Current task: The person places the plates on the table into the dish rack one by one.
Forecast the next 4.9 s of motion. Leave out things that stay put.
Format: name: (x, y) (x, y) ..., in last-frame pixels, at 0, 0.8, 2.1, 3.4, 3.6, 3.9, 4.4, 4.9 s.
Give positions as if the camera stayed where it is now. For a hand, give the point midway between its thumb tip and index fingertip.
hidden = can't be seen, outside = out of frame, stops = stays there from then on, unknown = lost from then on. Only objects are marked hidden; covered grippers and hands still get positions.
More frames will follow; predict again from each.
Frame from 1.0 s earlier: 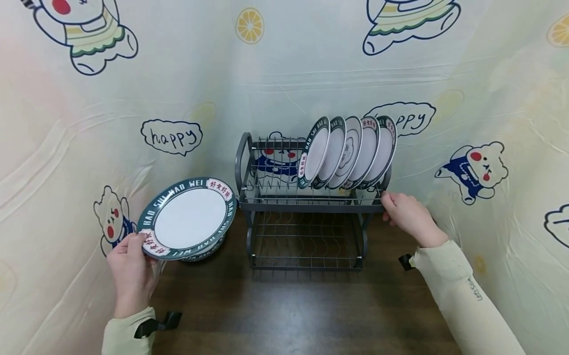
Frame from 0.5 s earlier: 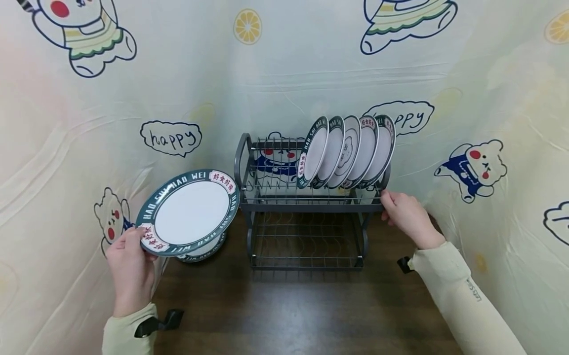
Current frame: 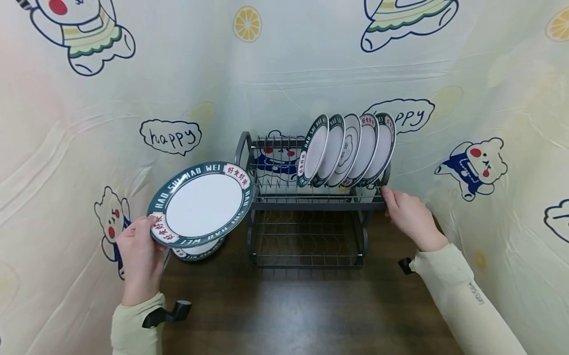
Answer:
white plate with green lettered rim: (201, 204) (216, 208) (249, 215) (281, 223) (282, 223) (284, 224) (285, 222) (296, 209)
left hand: (148, 215) (161, 215) (193, 215) (226, 216) (227, 216) (228, 215) (226, 209) (229, 199)
right hand: (378, 200) (373, 192) (336, 207) (319, 213) (319, 216) (319, 220) (322, 218) (336, 206)

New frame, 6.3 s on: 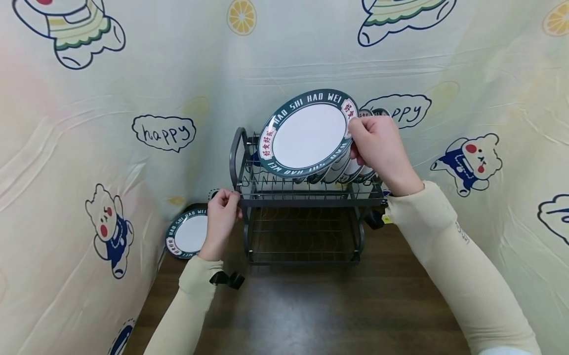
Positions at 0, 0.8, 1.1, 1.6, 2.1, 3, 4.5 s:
white plate with green lettered rim: (309, 134) (312, 126) (310, 125) (303, 131) (298, 133) (292, 136) (292, 139)
right hand: (346, 135) (337, 125) (333, 121) (315, 123) (306, 125) (280, 128) (283, 137)

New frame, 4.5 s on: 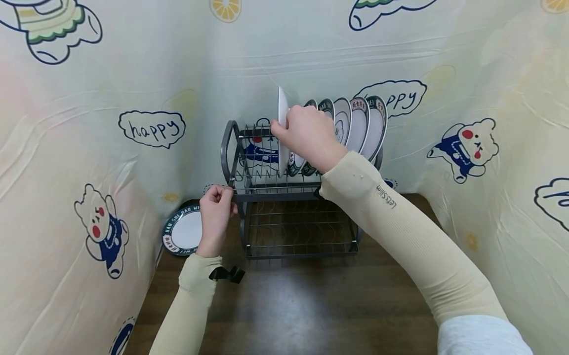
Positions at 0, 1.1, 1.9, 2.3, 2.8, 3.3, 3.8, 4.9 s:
left hand: (221, 193) (222, 193) (221, 194) (222, 193) (221, 192) (221, 193) (220, 193) (200, 201)
right hand: (274, 130) (303, 144) (346, 159) (362, 164) (377, 172) (374, 180) (371, 182) (372, 186)

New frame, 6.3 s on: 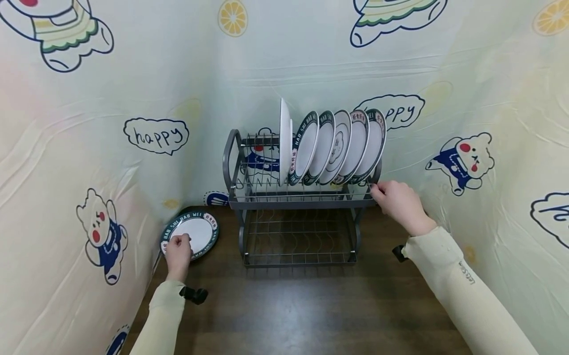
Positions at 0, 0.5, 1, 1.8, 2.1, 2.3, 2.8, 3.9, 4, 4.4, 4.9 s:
left hand: (177, 238) (175, 250) (176, 260) (174, 264) (176, 263) (176, 262) (172, 263) (169, 261) (169, 260) (165, 257) (162, 255)

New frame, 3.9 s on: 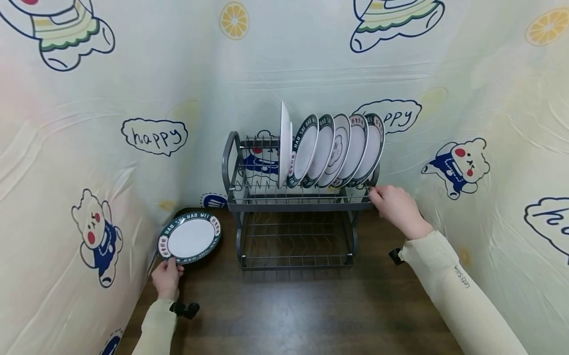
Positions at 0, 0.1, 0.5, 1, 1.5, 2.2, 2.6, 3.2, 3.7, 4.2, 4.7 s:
white plate with green lettered rim: (189, 239) (189, 237) (188, 233) (187, 233) (186, 231) (185, 226) (184, 222) (178, 216) (171, 216) (167, 213) (166, 212)
left hand: (166, 263) (165, 262) (162, 259) (158, 257) (155, 254) (150, 248) (146, 245) (137, 240) (125, 239) (117, 237) (111, 234)

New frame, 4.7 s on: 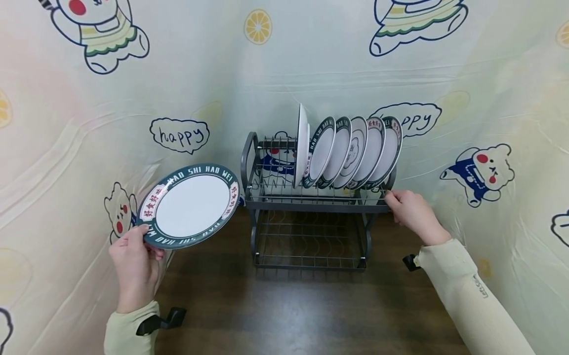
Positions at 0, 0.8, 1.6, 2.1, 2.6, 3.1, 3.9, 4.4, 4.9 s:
white plate with green lettered rim: (188, 206) (204, 212) (211, 218) (224, 232) (244, 249) (250, 253) (250, 248) (253, 230) (267, 165)
left hand: (140, 224) (149, 221) (155, 223) (169, 232) (188, 244) (195, 244) (194, 231) unknown
right hand: (382, 204) (383, 202) (382, 193) (337, 214) (301, 239) (293, 240) (294, 242) (297, 223) (313, 164)

